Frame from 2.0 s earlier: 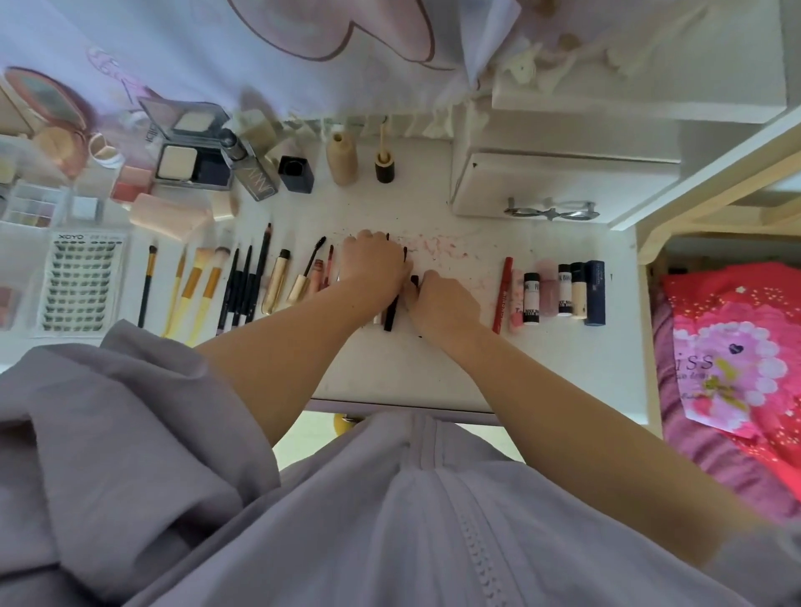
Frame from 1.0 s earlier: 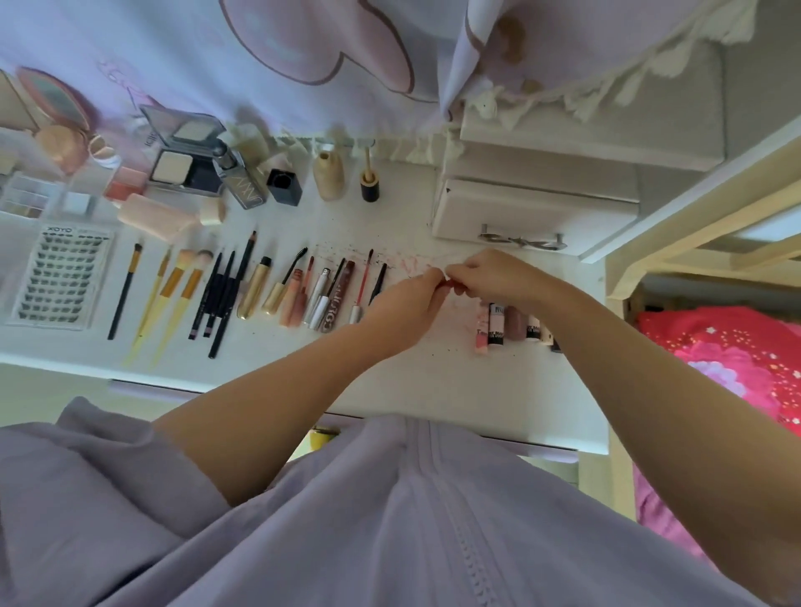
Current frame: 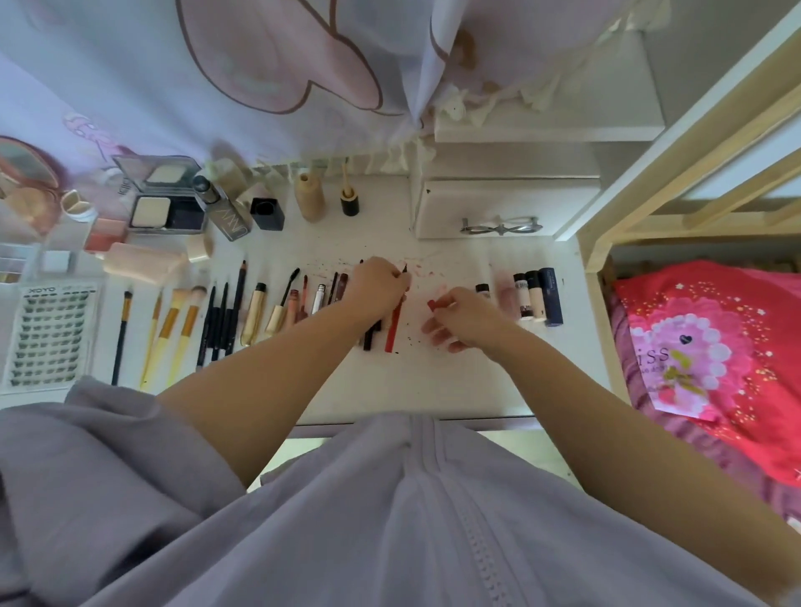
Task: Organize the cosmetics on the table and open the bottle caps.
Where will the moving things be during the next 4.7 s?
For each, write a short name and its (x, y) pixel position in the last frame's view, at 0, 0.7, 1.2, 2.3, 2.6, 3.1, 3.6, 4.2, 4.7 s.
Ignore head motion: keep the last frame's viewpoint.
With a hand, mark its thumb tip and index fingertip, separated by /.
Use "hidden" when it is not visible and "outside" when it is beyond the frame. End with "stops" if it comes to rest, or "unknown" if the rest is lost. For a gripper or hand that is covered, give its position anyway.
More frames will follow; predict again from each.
red liner pen: (396, 315) (403, 300) stops
red pen cap: (433, 304) (397, 311) (397, 311) (397, 311) (397, 311) (397, 311) (397, 311) (397, 311) hidden
slim pale pink cosmetic stick: (481, 314) (481, 314) hidden (444, 282) (447, 292) (422, 250) (425, 255) stops
white and black lip gloss tube: (490, 313) (490, 313) (490, 313) (490, 313) (490, 313) (490, 313) (490, 313) (490, 313) (467, 281)
left hand: (403, 271)/(401, 294) (400, 257)/(387, 274) (446, 315)/(413, 306) (448, 284)/(431, 296) (451, 295)/(428, 311) (425, 256)/(425, 248) (427, 264)/(425, 256) (469, 311)/(450, 307) (467, 286)/(450, 299)
right hand: (434, 307)/(432, 311) (433, 271)/(445, 276) (430, 286)/(441, 302) (443, 264)/(452, 281) (447, 271)/(454, 290) (449, 252)/(448, 257) (446, 263)/(446, 254) (465, 285)/(472, 278) (462, 253)/(479, 276)

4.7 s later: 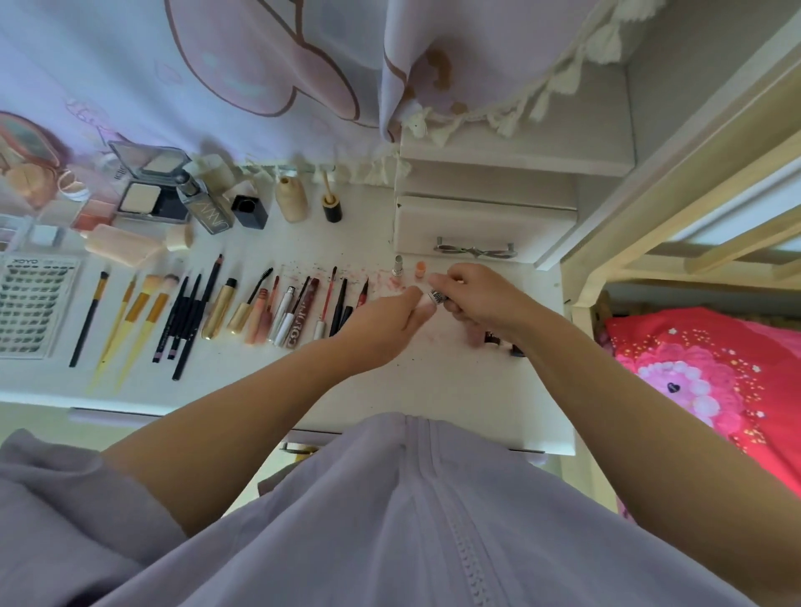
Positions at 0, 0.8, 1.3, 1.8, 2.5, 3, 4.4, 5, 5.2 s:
white and black lip gloss tube: (427, 298) (374, 330) (379, 326) (382, 325) (392, 299) stops
black and white applicator cap: (439, 297) (388, 328) (403, 335) (453, 341) (416, 298) stops
dusty pink lip gloss tube: (474, 334) (474, 334) (474, 334) (474, 334) (474, 334) (474, 334) (443, 309) (418, 332) (406, 328)
left hand: (430, 303)/(412, 314) (384, 336)/(364, 341) (381, 334)/(361, 338) (388, 329)/(379, 336) (397, 300)/(389, 289) (425, 326)/(412, 316) (446, 299)/(440, 333) (417, 330)/(403, 340) (412, 325)/(402, 343)
right hand: (426, 269)/(441, 295) (392, 322)/(389, 321) (387, 302)/(387, 334) (455, 339)/(443, 339) (413, 300)/(416, 286) (487, 285)/(476, 278) (445, 270)/(441, 311) (426, 300)/(413, 339) (415, 317)/(413, 330)

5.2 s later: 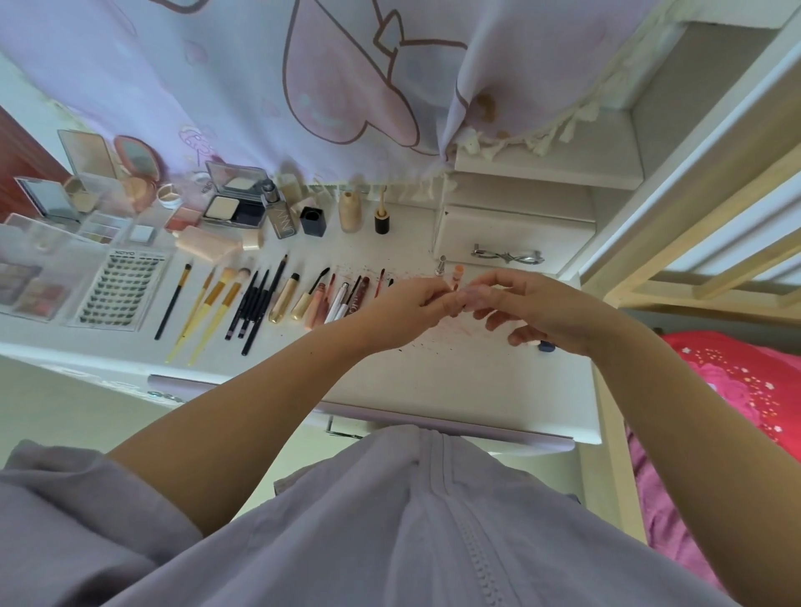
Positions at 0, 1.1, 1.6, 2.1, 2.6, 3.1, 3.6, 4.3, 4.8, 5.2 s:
dusty pink lip gloss tube: (458, 300) (471, 300) (463, 294) (440, 328) (426, 314) (429, 325) (431, 324) (433, 323) (433, 323) hidden
pink applicator cap: (477, 297) (488, 298) (485, 289) (494, 317) (500, 315) (456, 327) (448, 330) (448, 330) hidden hidden
white and black lip gloss tube: (521, 328) (521, 328) (521, 328) (521, 328) (521, 328) (521, 328) (521, 328) (503, 311) (532, 278) (540, 287)
black and white applicator cap: hidden hidden hidden hidden hidden (522, 302) hidden hidden (545, 273) (560, 280)
left hand: (467, 292)/(453, 314) (475, 287)/(464, 316) (465, 279)/(458, 315) (455, 303)/(442, 344) (433, 325)/(432, 329) (433, 324)/(426, 315) (458, 328)/(448, 314) (509, 307)/(493, 319) (536, 277)/(529, 292) (548, 281)/(544, 301)
right hand: (471, 282)/(464, 301) (480, 276)/(474, 309) (482, 271)/(469, 292) (492, 317)/(491, 313) (491, 310)/(490, 311) (451, 332)/(453, 325) (527, 312)/(515, 301) (504, 292)/(497, 296) (531, 255)/(541, 278) (556, 256)/(551, 294)

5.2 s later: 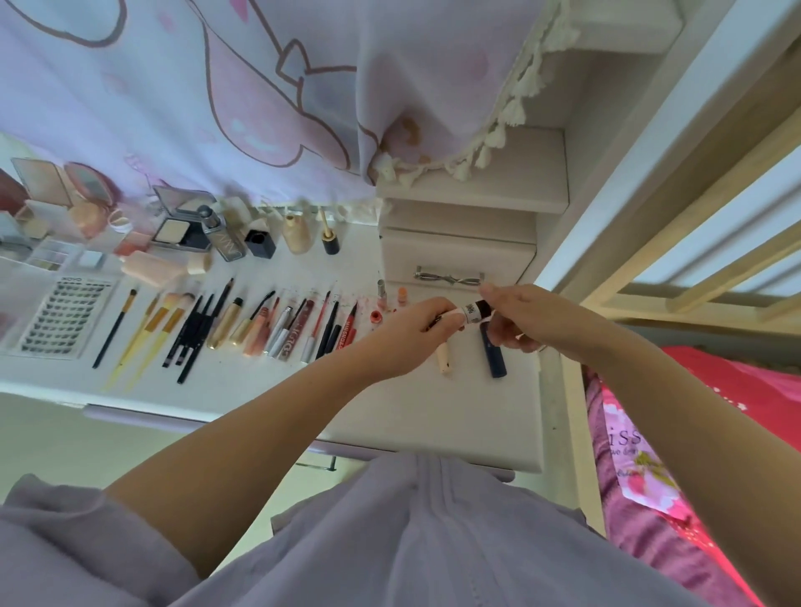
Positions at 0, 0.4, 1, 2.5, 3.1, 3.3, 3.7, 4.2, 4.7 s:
white and black lip gloss tube: (456, 318) (447, 333) (455, 336) (448, 333) (449, 332) (452, 333) (424, 321) (444, 313) (448, 312)
black and white applicator cap: (478, 310) (473, 331) (482, 334) (472, 331) (475, 328) (478, 331) (510, 323) (481, 311) (470, 311)
left hand: (463, 313)/(458, 333) (456, 330)/(453, 339) (466, 332)/(463, 343) (460, 333)/(456, 340) (461, 332)/(457, 338) (462, 332)/(460, 337) (433, 322)/(433, 325) (450, 311)/(443, 312) (451, 317)/(436, 306)
right hand: (471, 286)/(472, 325) (467, 311)/(474, 338) (474, 317)/(472, 341) (467, 326)/(465, 332) (471, 329)/(467, 330) (470, 317)/(468, 344) (508, 327)/(499, 319) (478, 319)/(480, 312) (471, 318)/(476, 302)

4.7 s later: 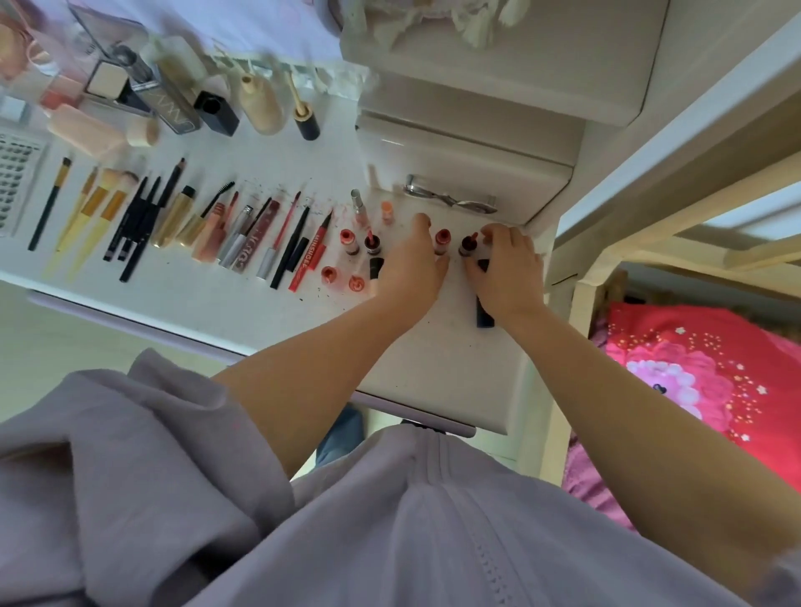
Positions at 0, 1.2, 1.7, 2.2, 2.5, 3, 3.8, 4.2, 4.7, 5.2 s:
beige lip gloss tube: (374, 287) (416, 301) (439, 296) (415, 279) (410, 281) (420, 284) (427, 284) (411, 292) (416, 295) (423, 275)
black applicator cap: (376, 267) (431, 297) (478, 295) (444, 282) (440, 284) (446, 290) (460, 288) (493, 300) (465, 315) (445, 275)
left hand: (443, 249)/(429, 231) (425, 299)/(408, 308) (460, 287)/(438, 308) (439, 271)/(418, 291) (436, 272)/(418, 288) (441, 278)/(425, 288) (451, 277)/(433, 293) (425, 282)/(410, 294) (426, 288)/(418, 288) (426, 275)/(422, 278)
right hand: (471, 252)/(483, 231) (421, 267)/(438, 299) (479, 251)/(472, 307) (450, 256)/(445, 277) (445, 254)/(440, 273) (454, 267)/(444, 283) (467, 269)/(453, 271) (493, 292)/(490, 288) (465, 307)/(458, 295) (444, 278)/(446, 263)

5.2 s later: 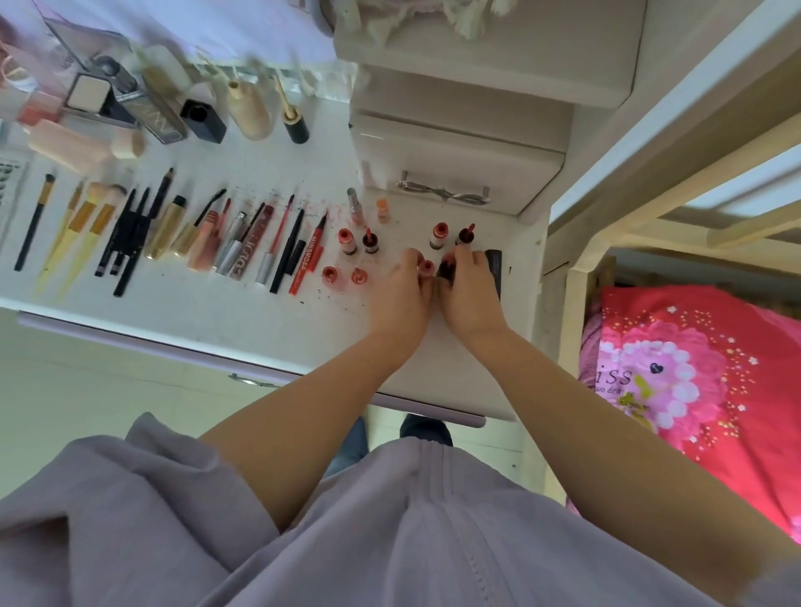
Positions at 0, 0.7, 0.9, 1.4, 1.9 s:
navy rectangular lipstick: (493, 272) (476, 314) (479, 319) (425, 318) (408, 296)
navy lipstick cap: hidden hidden hidden (520, 328) (454, 298)
left hand: (427, 271)/(423, 275) (484, 320)/(467, 317) (494, 327)/(488, 333) (435, 334)/(433, 338) (417, 309)/(417, 299)
right hand: (444, 274)/(444, 259) (479, 293)/(480, 302) (477, 307)/(495, 327) (514, 332)/(502, 326) (450, 306)/(458, 293)

